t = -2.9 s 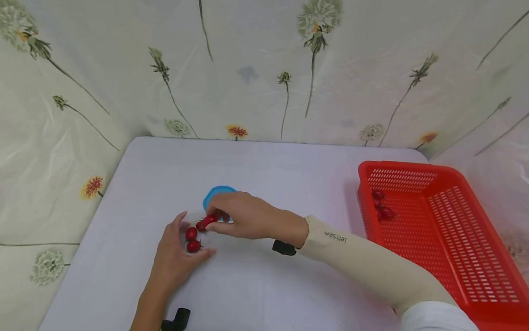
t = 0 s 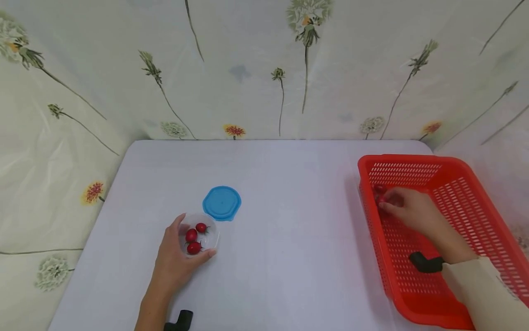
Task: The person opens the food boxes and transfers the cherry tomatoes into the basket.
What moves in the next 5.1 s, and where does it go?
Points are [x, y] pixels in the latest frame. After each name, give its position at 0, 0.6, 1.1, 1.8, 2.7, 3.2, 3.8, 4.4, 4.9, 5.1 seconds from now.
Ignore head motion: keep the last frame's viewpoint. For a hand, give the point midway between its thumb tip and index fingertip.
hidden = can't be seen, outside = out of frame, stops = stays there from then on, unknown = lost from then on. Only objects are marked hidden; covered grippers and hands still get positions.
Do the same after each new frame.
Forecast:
red cherry tomato: [384, 199] [387, 201] [387, 203] hidden [398, 206] stops
right hand: [386, 203] [392, 204] [391, 207] [388, 191] [258, 225] [212, 235] [207, 243] stops

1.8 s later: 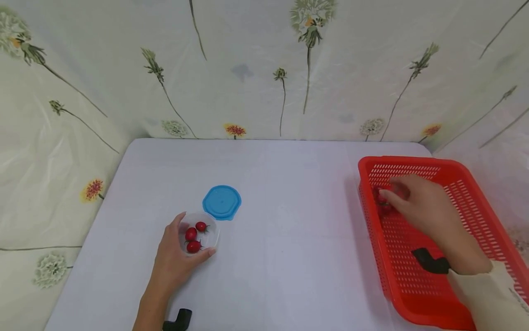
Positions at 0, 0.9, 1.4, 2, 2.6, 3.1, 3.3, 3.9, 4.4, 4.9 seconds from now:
red cherry tomato: [193, 246] [193, 246] [193, 246] [193, 246] [192, 243] [192, 240] [191, 239] [204, 226] [269, 214] [347, 190]
right hand: [388, 192] [258, 224] [213, 234] [207, 242] [208, 243] [207, 243] [206, 243] [219, 228] [278, 219] [351, 195]

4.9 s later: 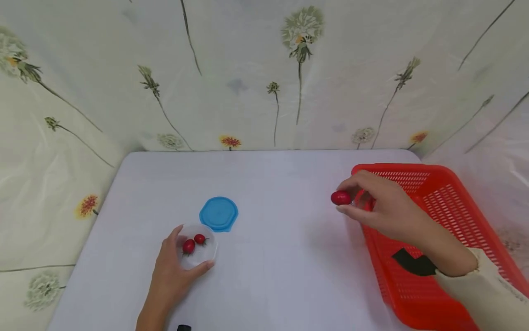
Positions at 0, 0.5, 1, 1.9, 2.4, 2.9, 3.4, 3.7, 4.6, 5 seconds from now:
red cherry tomato: [341, 198] [385, 199] [384, 214] [385, 231] stops
right hand: [346, 202] [389, 201] [386, 217] [370, 200] [280, 216] [225, 233] [209, 244] [207, 244] [205, 247] [201, 246]

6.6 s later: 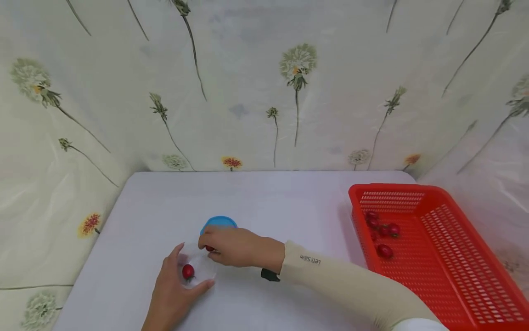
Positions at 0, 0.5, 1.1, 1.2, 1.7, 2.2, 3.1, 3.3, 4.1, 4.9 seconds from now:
small red cherry tomato: [209, 247] [254, 228] [335, 219] [346, 218] [374, 224] [375, 233] hidden hidden hidden hidden
right hand: [218, 250] [257, 233] [335, 222] [347, 221] [375, 226] [373, 234] [374, 236] [377, 230] [328, 205] [236, 242]

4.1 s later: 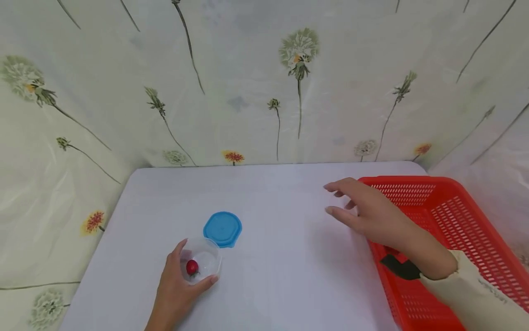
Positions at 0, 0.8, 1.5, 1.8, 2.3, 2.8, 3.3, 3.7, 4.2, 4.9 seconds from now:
red cherry tomato: [192, 267] [192, 267] [192, 267] [192, 267] [192, 267] [191, 268] [191, 269] [192, 265] [199, 255] [242, 241]
right hand: [333, 201] [238, 239] [207, 252] [203, 255] [203, 260] [204, 265] [203, 263] [205, 263] [209, 256] [251, 243]

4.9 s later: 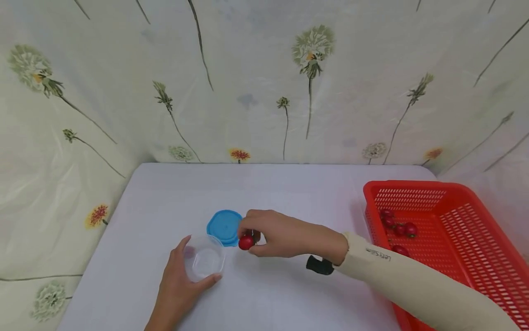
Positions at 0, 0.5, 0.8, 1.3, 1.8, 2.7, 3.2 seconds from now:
red cherry tomato: [246, 242] [307, 233] [335, 235] [373, 232] [394, 234] [396, 246] [396, 247]
right hand: [256, 244] [315, 235] [340, 237] [377, 233] [396, 235] [398, 244] [398, 246]

